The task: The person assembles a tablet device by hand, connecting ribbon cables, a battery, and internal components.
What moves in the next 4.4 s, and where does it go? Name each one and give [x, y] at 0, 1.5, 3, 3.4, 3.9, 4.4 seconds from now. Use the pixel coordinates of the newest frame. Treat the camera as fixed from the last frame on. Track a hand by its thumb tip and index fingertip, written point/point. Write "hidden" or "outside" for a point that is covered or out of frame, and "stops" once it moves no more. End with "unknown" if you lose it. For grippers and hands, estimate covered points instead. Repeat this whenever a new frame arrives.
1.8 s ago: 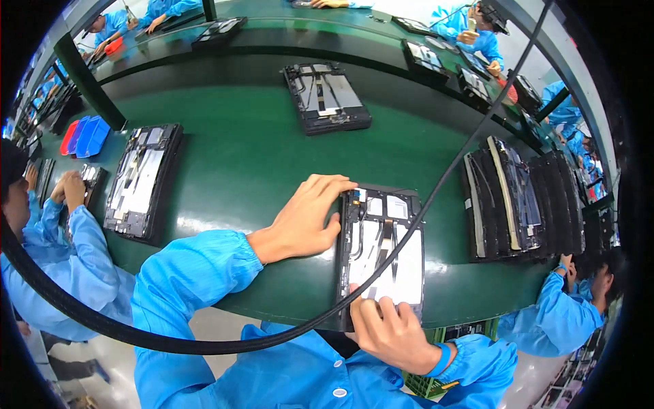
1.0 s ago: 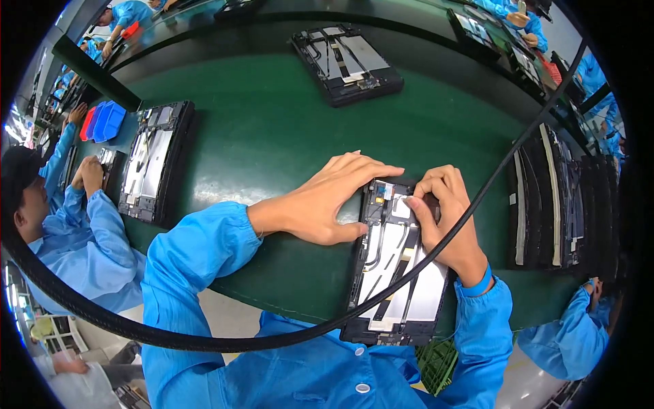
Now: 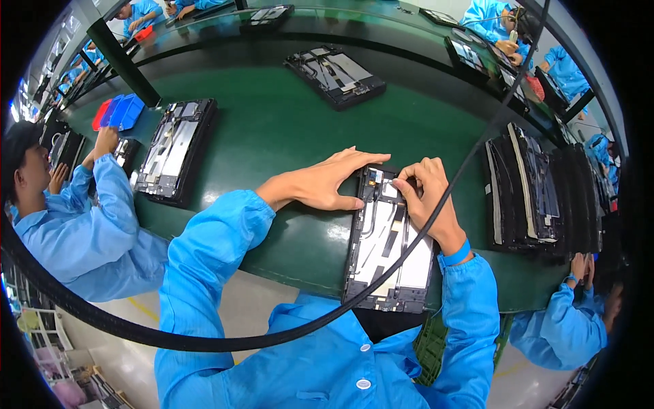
left hand: [356, 209]/[385, 157] [356, 236]/[382, 225] [357, 231]/[369, 209] [344, 222]/[361, 208] [343, 225]/[362, 214] [365, 243]/[384, 230]
right hand: [399, 181]/[406, 181] [403, 210]/[411, 202] [405, 233]/[410, 226] [410, 231]/[414, 226] [413, 235]/[414, 228] [433, 226]/[430, 222]

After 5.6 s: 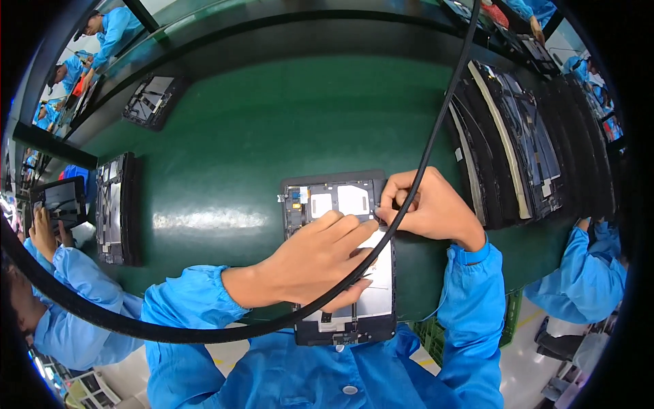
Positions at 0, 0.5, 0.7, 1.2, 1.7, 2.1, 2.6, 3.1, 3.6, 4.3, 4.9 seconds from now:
left hand: [362, 286]/[361, 253] [364, 282]/[354, 252] [362, 282]/[352, 253] [361, 275]/[351, 249] [368, 275]/[353, 246] [304, 225]/[316, 198] [293, 301]/[299, 287] [291, 308]/[286, 295] [295, 318]/[297, 299] [299, 296]/[284, 281] [297, 288]/[303, 266]
right hand: [384, 220]/[392, 216] [367, 209]/[371, 201] [365, 209]/[371, 202] [363, 206]/[366, 192] [382, 226]/[372, 171] [394, 207]/[384, 159] [332, 273]/[327, 259] [333, 272]/[325, 264] [344, 276]/[335, 275] [330, 255]/[317, 249] [333, 250]/[319, 244]

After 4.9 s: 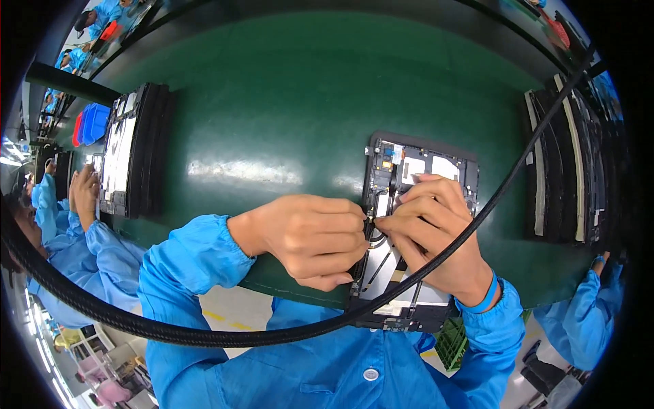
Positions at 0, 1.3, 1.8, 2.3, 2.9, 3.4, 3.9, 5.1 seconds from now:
open tablet assembly on foam pad: [413, 233] [417, 239] [415, 229] [412, 225] [407, 230] [429, 244] [419, 239] [331, 2]
open tablet assembly on foam pad: [588, 160] [588, 160] [588, 160] [588, 160] [588, 160] [588, 160] [588, 160] [531, 202]
left hand: [352, 269]/[362, 245] [360, 252]/[357, 222] [362, 228]/[359, 195] [361, 252]/[354, 216] [354, 226]/[369, 192] [350, 216]/[363, 195] [361, 334]/[394, 322] [362, 130]/[378, 90]
right hand: [396, 231]/[387, 223] [385, 196]/[381, 183] [388, 190]/[382, 179] [389, 191]/[385, 178] [391, 187]/[383, 162] [406, 180]/[403, 143] [560, 231]/[588, 212] [484, 293]/[485, 262]

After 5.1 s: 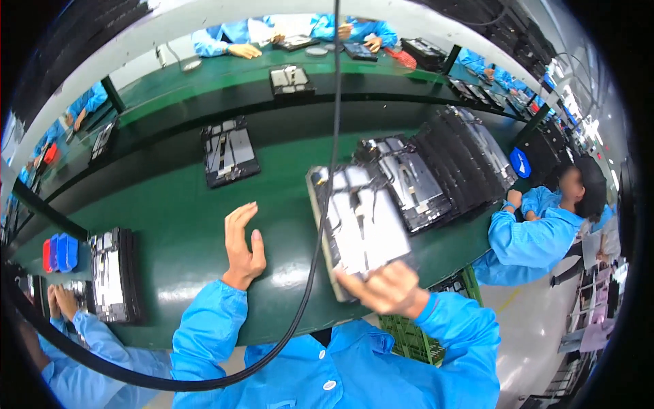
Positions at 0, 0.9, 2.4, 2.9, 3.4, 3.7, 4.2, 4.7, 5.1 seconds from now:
open tablet assembly on foam pad: [360, 225] [310, 281] stops
left hand: [256, 232]/[256, 208] [268, 271]/[279, 231] unknown
right hand: [368, 289]/[338, 270] [294, 246]/[295, 239] [299, 243]/[302, 236] [303, 250]/[305, 242] [310, 258]/[310, 251] [317, 264]/[313, 254] [318, 263]/[314, 255] [316, 263]/[316, 257] [313, 254]/[315, 248]

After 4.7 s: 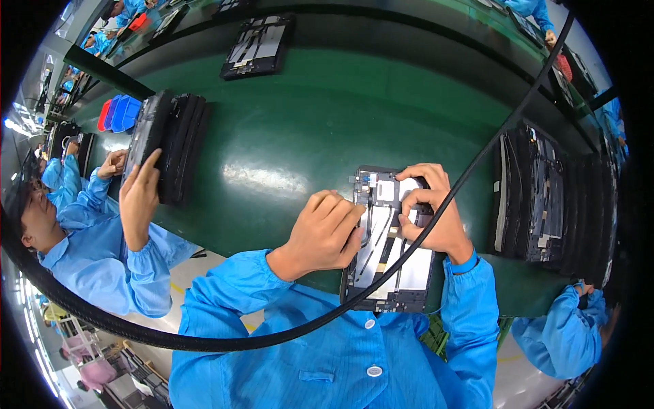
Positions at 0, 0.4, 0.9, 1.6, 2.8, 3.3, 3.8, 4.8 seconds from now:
left hand: [356, 227]/[363, 213] [358, 223]/[375, 215] [381, 267]/[399, 252] [395, 252]/[418, 232] [396, 250]/[405, 234] [401, 246]/[400, 237] [399, 241]/[397, 237] [402, 233]/[400, 229]
right hand: [407, 225]/[411, 218] [410, 213]/[415, 208] [425, 204]/[429, 196] [425, 222]/[431, 210] [413, 194]/[417, 186] [427, 193]/[428, 195] [414, 193]/[416, 184] [423, 215]/[421, 170]

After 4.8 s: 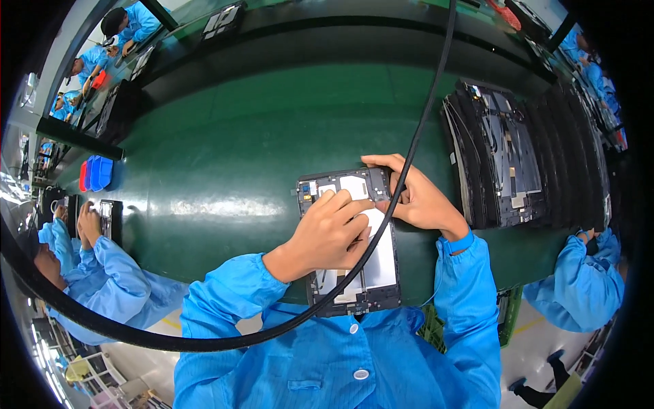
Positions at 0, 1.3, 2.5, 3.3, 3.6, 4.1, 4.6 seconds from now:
left hand: [361, 231]/[356, 228] [336, 210]/[344, 197] [319, 290]/[317, 275] [310, 269]/[313, 250] [309, 271]/[314, 251] [310, 264]/[313, 248] [313, 262]/[313, 249]
right hand: [380, 208]/[366, 164] [381, 197]/[372, 158] [331, 235]/[333, 232] [327, 231]/[331, 226] stops

